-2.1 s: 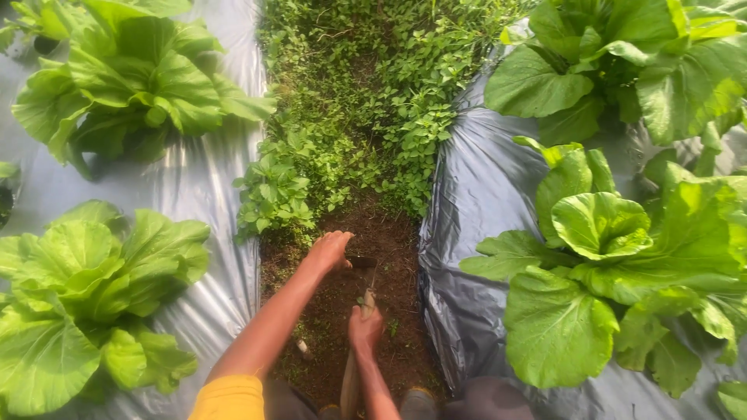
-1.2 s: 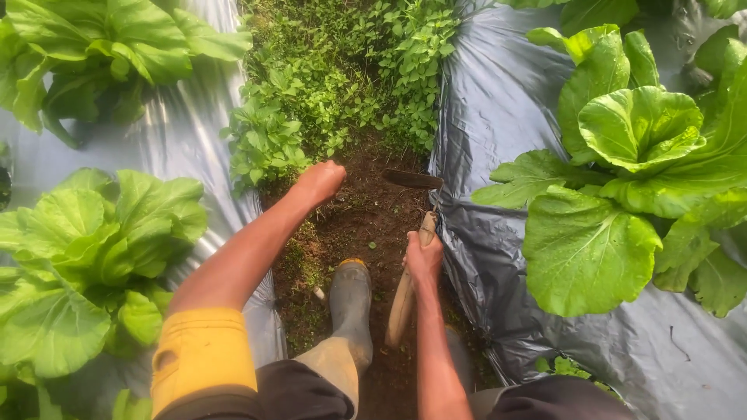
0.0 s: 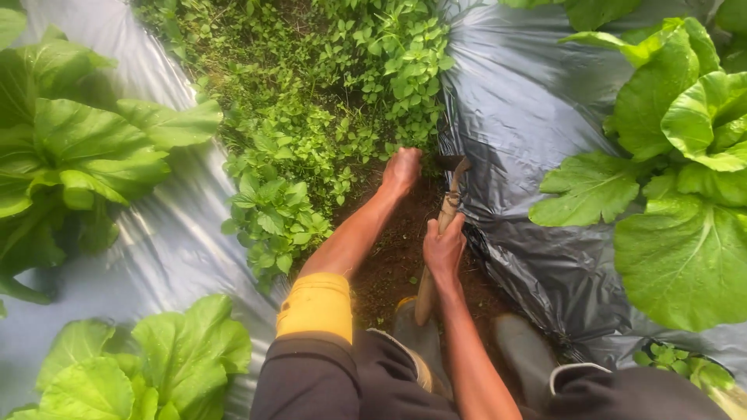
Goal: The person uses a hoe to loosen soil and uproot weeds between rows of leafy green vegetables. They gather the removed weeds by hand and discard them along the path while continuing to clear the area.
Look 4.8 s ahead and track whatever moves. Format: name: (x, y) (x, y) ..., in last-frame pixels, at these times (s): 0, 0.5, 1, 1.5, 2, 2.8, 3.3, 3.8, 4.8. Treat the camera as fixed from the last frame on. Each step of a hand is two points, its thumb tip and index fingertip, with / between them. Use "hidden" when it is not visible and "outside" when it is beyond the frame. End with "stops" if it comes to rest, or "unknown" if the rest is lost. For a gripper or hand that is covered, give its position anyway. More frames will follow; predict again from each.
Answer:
wooden-handled hand hoe: (447, 215) (442, 214) (458, 216) (444, 207) (444, 207) (454, 209) (447, 209) (444, 197) (419, 206)
left hand: (419, 173)/(419, 169) (408, 180)/(409, 178) (422, 184)/(420, 163) (421, 181)/(422, 176) (407, 181)/(408, 177) (423, 172)/(425, 166) (388, 184)/(394, 182) (396, 162)/(393, 150) (396, 185)/(394, 185)
right hand: (437, 223)/(448, 218) (426, 225)/(439, 220) (446, 223)/(457, 213) (429, 216)/(440, 208) (428, 220)/(438, 214) (437, 218)/(447, 215) (432, 215)/(442, 211) (429, 201)/(435, 204) (408, 201)/(407, 210)

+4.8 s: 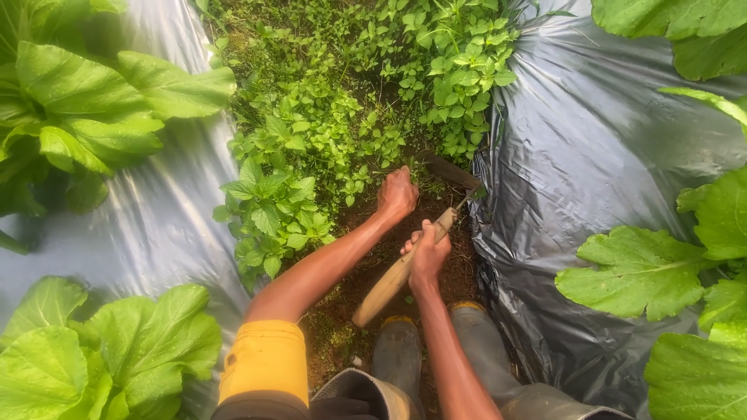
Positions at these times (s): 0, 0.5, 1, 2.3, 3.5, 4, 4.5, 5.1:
wooden-handled hand hoe: (437, 229) (432, 238) (431, 253) (428, 246) (440, 236) (439, 238) (441, 241) (409, 235)
left hand: (417, 195)/(415, 194) (409, 209)/(408, 206) (432, 210)/(426, 179) (402, 212)/(408, 202) (394, 218)/(395, 198) (395, 204)/(400, 202) (404, 209)/(407, 212) (380, 195)/(388, 176)
right hand: (426, 220)/(423, 230) (425, 225)/(421, 234) (424, 242)/(421, 252) (420, 233)/(417, 243) (434, 222)/(428, 232) (432, 225)/(427, 235) (431, 228)/(427, 239) (396, 229)/(396, 238)

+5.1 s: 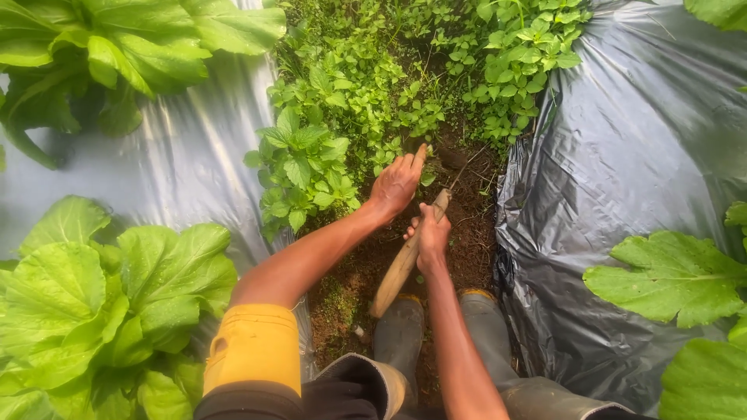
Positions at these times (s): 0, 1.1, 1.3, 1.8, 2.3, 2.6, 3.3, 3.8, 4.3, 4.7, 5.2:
wooden-handled hand hoe: (434, 212) (444, 201) (457, 194) (461, 187) (445, 197) (454, 208) (446, 228) (482, 219) (486, 219) (487, 222) (431, 247)
small leafy weed clump: hidden hidden hidden hidden (413, 199) (394, 215) (392, 229) (411, 183) (407, 191) stops
left hand: (409, 170)/(420, 151) (393, 183)/(400, 179) (400, 182)/(407, 178) (398, 183)/(406, 179) (391, 198)/(402, 199) (375, 211)/(381, 214) (355, 224)/(382, 224) (397, 209)/(399, 176) (410, 244)/(416, 241) (403, 233)/(409, 237) (409, 189)/(411, 176)
right hand: (422, 204)/(420, 213) (433, 204)/(434, 211) (441, 189)/(441, 196) (443, 184)/(443, 191) (430, 198)/(431, 204) (437, 209)/(439, 216) (432, 229)/(433, 235) (467, 210)/(471, 217) (471, 214)/(475, 220) (473, 216)/(477, 221) (417, 237)/(418, 242)

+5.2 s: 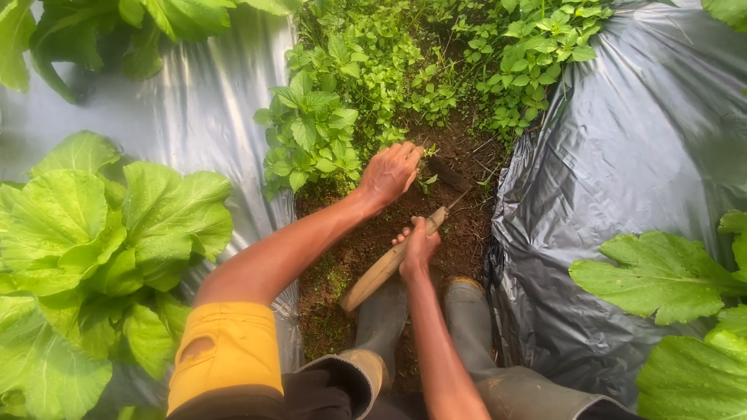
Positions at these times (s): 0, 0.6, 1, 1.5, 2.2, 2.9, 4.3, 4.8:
wooden-handled hand hoe: (425, 229) (451, 193) (404, 206) (385, 218) (387, 228) (368, 237) (377, 215) (391, 212)
left hand: (411, 170)/(414, 157) (398, 181)/(391, 150) (303, 171)/(319, 160) (299, 170)/(312, 173) (303, 181)/(308, 183) (304, 168)/(304, 159) (306, 175)/(313, 171) (300, 179)/(309, 172)
right hand: (413, 217)/(413, 223) (434, 182)/(436, 192) (389, 198)/(391, 209) (372, 208)/(371, 215) (371, 221)/(373, 228) (354, 235)/(355, 239) (361, 214)/(365, 221) (373, 204)/(376, 211)

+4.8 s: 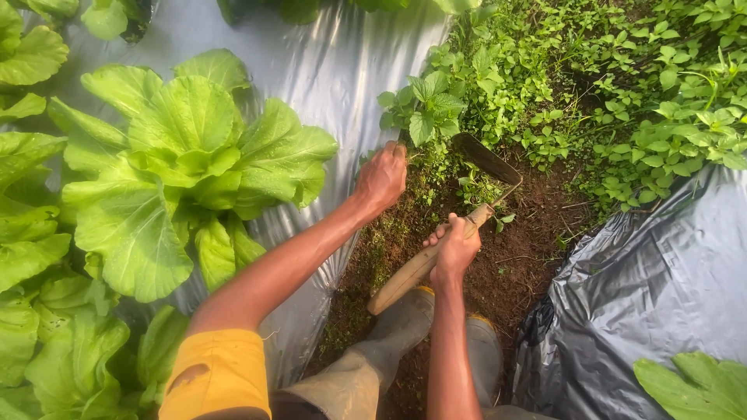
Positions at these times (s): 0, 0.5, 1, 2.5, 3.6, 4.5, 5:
wooden-handled hand hoe: (465, 228) (476, 225) (453, 226) (473, 231) (444, 231) (520, 247) (472, 236)
tuft of green weeds: hidden hidden hidden (402, 160) (393, 174) (478, 209) (478, 209)
left hand: (393, 162)/(402, 159) (388, 165)/(388, 166) (399, 167)/(402, 164) (398, 171)/(392, 171) (388, 186)/(390, 176) (435, 188)/(427, 178) (371, 187)/(377, 199)
right hand: (451, 213)/(450, 221) (458, 215)/(459, 224) (437, 220)/(436, 225) (455, 226)/(459, 235) (426, 233)/(429, 237) (505, 236)/(510, 243) (453, 233)/(457, 239)

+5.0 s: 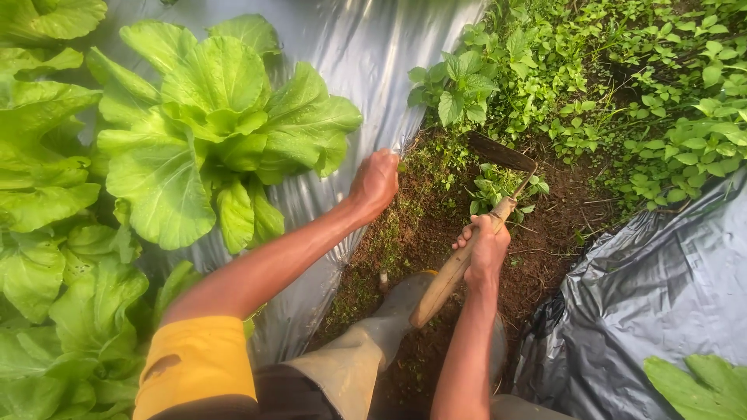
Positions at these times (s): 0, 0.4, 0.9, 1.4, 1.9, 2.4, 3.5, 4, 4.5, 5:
wooden-handled hand hoe: (490, 222) (464, 218) (494, 223) (485, 220) (535, 243) (509, 232) (541, 232) (514, 207) (490, 190) (476, 190)
small weed sprigs: (400, 161) (411, 157) (416, 155) (416, 162) (475, 187) hidden hidden hidden hidden hidden
broad-leaved weed plant: (454, 87) (454, 87) (454, 87) (454, 87) (454, 87) (454, 87) (454, 87) (414, 93) hidden hidden
left hand: (392, 165)/(397, 178) (401, 163)/(411, 169) (410, 165)/(419, 164) (413, 167)/(421, 166) (459, 187)/(463, 193) (436, 150)/(438, 157) (507, 174)/(502, 184) (429, 110)/(433, 110) (429, 127)/(429, 136) (419, 132)/(423, 130)
right hand: (471, 217)/(475, 224) (444, 219)/(449, 226) (475, 218)/(478, 225) (465, 219)/(468, 224) (520, 232)/(524, 238) (493, 225)/(496, 233) (523, 224)/(524, 231) (496, 197)/(496, 208) (482, 176)/(476, 186) (465, 180)/(461, 186)

